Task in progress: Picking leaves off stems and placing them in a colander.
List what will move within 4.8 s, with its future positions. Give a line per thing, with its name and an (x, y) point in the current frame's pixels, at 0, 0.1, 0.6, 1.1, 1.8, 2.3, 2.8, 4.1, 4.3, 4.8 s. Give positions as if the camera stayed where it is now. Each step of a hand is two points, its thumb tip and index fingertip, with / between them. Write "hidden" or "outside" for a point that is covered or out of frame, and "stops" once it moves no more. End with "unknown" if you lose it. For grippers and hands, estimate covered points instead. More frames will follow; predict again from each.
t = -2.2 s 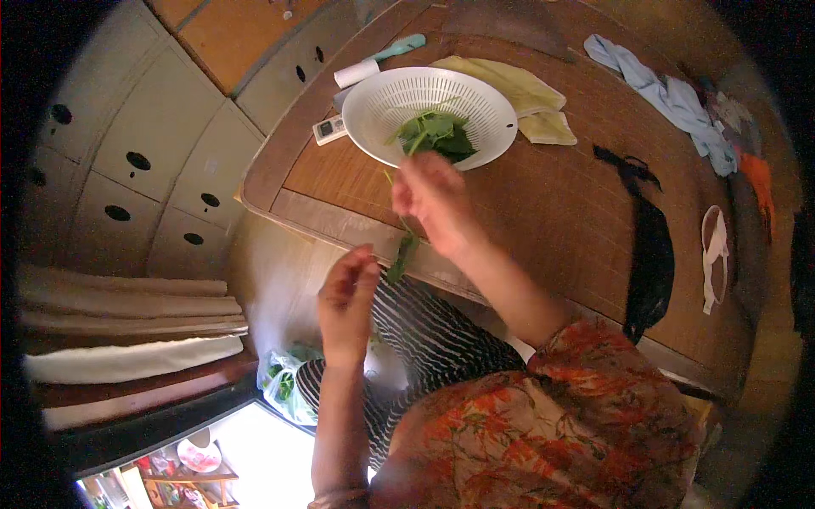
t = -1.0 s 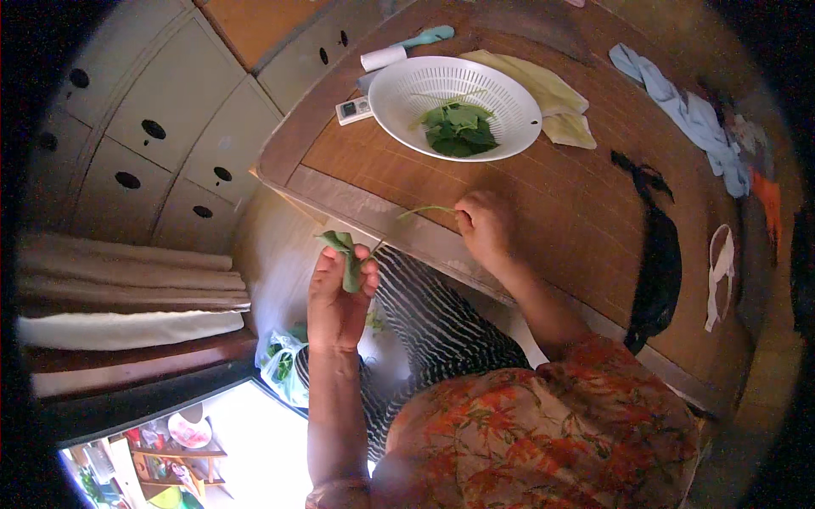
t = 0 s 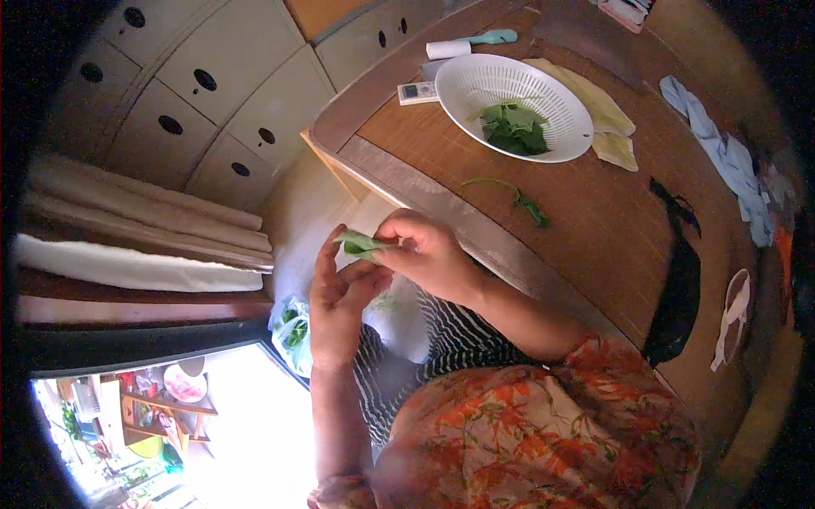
long green stalk with a broad leaf: (363, 244) (363, 243) (370, 248) (362, 280) (360, 268) (373, 275) (376, 277) (352, 277) (348, 275) (336, 273)
left hand: (372, 274)/(343, 232) (373, 279)/(344, 240) (357, 277)/(361, 273) (354, 277)/(359, 276) (358, 282)/(356, 279) (366, 286)/(370, 277) (370, 286)/(367, 275) (359, 287)/(357, 281) (354, 283)/(351, 279) (331, 277)/(335, 273)
right hand: (377, 252)/(377, 247) (377, 247)/(372, 250) (382, 246)/(373, 239) (369, 287)/(353, 267) (398, 278)/(408, 282) (506, 129)/(502, 107) (390, 279)/(386, 275) (354, 274)/(357, 274) (350, 272)/(357, 271) (355, 280)/(357, 277)

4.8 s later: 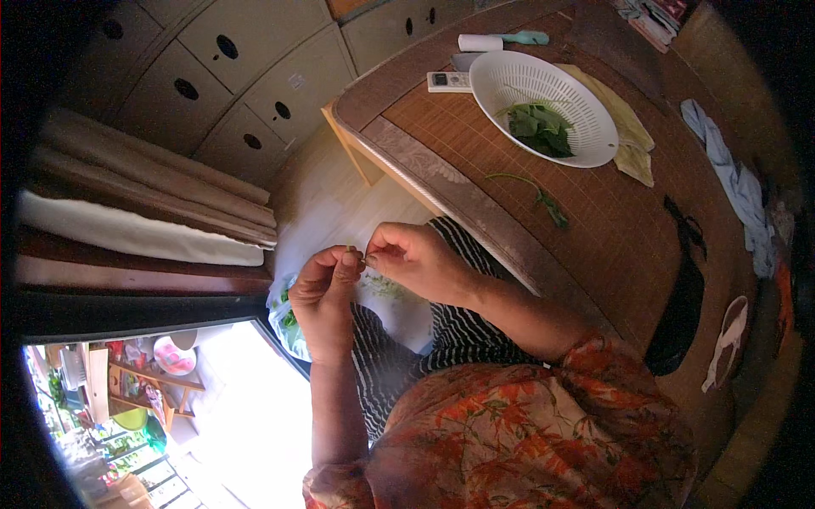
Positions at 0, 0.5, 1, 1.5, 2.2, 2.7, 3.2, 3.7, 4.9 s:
long green stalk with a broad leaf: (354, 252) (333, 263) (264, 265) (241, 271) (351, 270) (349, 282) (336, 275) (271, 274) (329, 262)
left hand: (349, 255)/(353, 252) (291, 249)/(299, 244) (209, 262)/(213, 253) (182, 285)/(188, 270) (341, 275)/(343, 269) (350, 282)/(346, 277) (323, 271)/(325, 269) (227, 276)/(234, 266) (259, 272)/(264, 254)
right hand: (372, 261)/(375, 259) (381, 275)/(388, 274) (410, 285)/(414, 285) (401, 286)/(407, 281) (365, 264)/(363, 257) (364, 270)/(369, 272) (370, 271)/(373, 272) (400, 283)/(406, 283) (364, 266)/(361, 260)

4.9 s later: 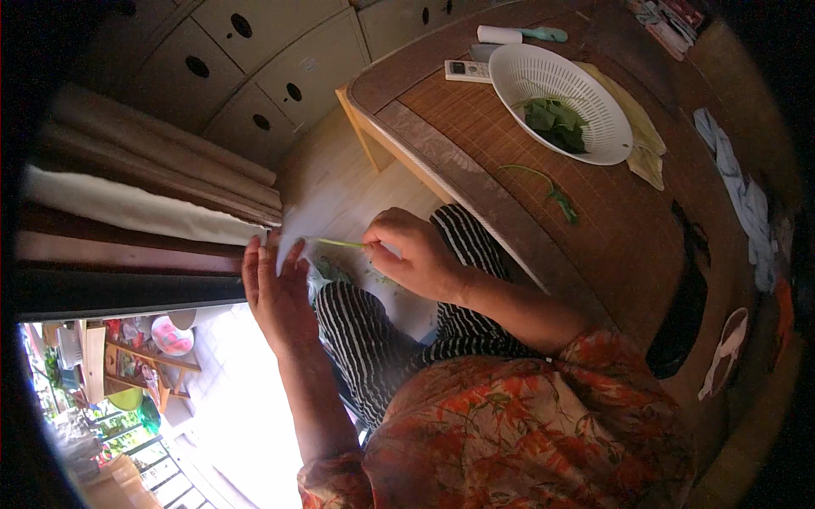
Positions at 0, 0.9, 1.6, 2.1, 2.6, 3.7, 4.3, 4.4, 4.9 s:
green sprig with curved stem and small leaves: (551, 185) (551, 185) (551, 185) (551, 185) (512, 172) (398, 253) (389, 253) (387, 250) (400, 268)
long green stalk with a broad leaf: (339, 243) (348, 267) (322, 255) (398, 230) (559, 96) hidden hidden hidden hidden
left hand: (265, 250)/(271, 233) (340, 259)/(341, 255) (299, 251)/(294, 243) (383, 242)/(380, 233) (422, 275)/(426, 267) (395, 252)/(391, 233) (375, 260)/(381, 258) (373, 259)/(380, 256) (382, 263)/(393, 262)
right hand: (373, 249)/(371, 243) (373, 257)/(377, 253) (389, 273)/(388, 265) (414, 262)/(415, 268) (534, 153)/(520, 148) (430, 249)/(422, 241) (438, 216)/(429, 213) (425, 230)/(417, 223) (422, 241)/(416, 238)

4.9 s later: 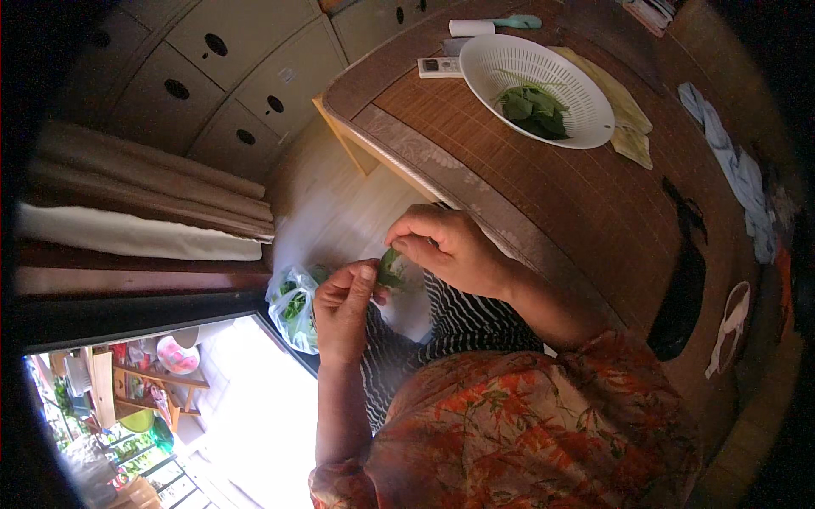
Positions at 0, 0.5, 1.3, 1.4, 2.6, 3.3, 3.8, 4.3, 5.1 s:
green sprig with curved stem and small leaves: (385, 271) (365, 264) (377, 255) (378, 255) (362, 263) (353, 278) (352, 283) (353, 281) (366, 275)
left hand: (365, 268)/(377, 266) (346, 264)/(357, 265) (375, 257)/(367, 243) (377, 258)/(371, 246) (377, 273)/(339, 230) (355, 287)/(337, 250) (353, 289)/(329, 250) (340, 289)/(340, 283) (359, 285)/(354, 279)
right hand: (401, 242)/(395, 240) (418, 215)/(410, 214) (394, 234)/(377, 225) (393, 236)/(377, 227) (504, 145)/(492, 131) (367, 250)/(360, 241) (357, 275)/(354, 267) (368, 274)/(364, 272) (371, 268)/(374, 273)

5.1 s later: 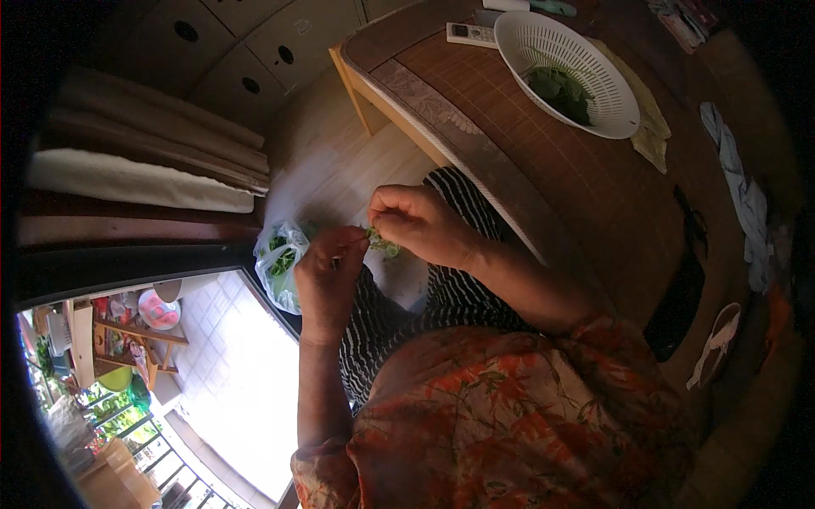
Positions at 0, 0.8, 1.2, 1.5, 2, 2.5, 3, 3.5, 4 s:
green sprig with curved stem and small leaves: (369, 233) (372, 240) (367, 244) (364, 238) (333, 229) (290, 229) (353, 237) stops
left hand: (361, 242)/(357, 235) (367, 239)/(362, 234) (353, 232)/(354, 228) (346, 229)/(347, 225) (298, 220)/(305, 215) (263, 222)/(274, 216) (344, 239)/(350, 234) (351, 246)/(352, 239) (360, 245)/(354, 240)
right hand: (378, 224)/(380, 230) (370, 227)/(369, 226) (371, 229)/(372, 230) (371, 233)/(372, 233) (389, 244)/(390, 242) (402, 244)/(405, 244) (379, 227)/(373, 219) (377, 230)/(378, 226) (366, 235)/(365, 233)

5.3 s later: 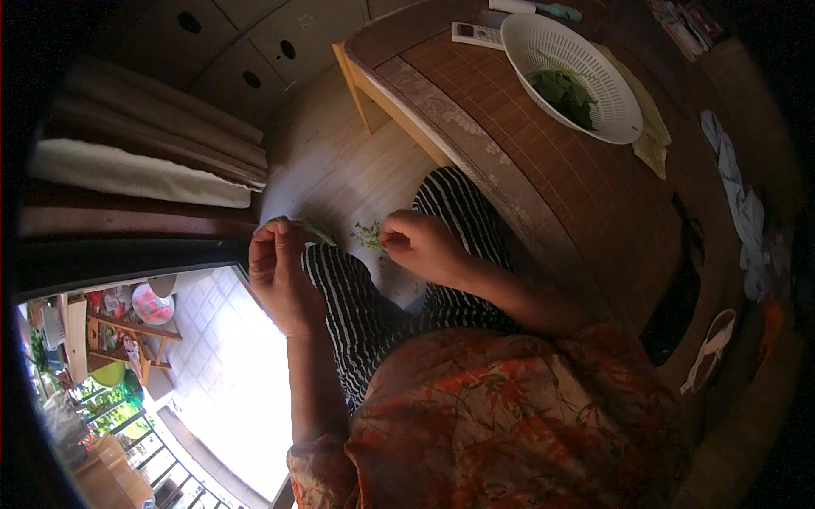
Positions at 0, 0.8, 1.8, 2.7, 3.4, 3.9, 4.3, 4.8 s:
green sprig with curved stem and small leaves: (309, 229) (345, 233) (324, 242) (532, 74) hidden hidden hidden hidden
pale blue plastic bag of greens: (309, 234) (309, 234) (309, 234) (309, 234) (309, 234) (275, 253) (290, 251) (287, 242)
left hand: (281, 228)/(287, 225) (326, 226)/(328, 225) (348, 257)/(354, 266) (372, 257)/(375, 245) (443, 393)/(444, 365) (290, 262)/(282, 252) (300, 295)/(288, 277) (244, 253)/(251, 256)
right hand: (387, 242)/(388, 234) (370, 240)/(367, 241) (396, 208)/(400, 203) (533, 84)/(533, 68) (395, 196)/(387, 193) (389, 225)/(382, 224) (398, 226)/(392, 224) (405, 232)/(399, 228)

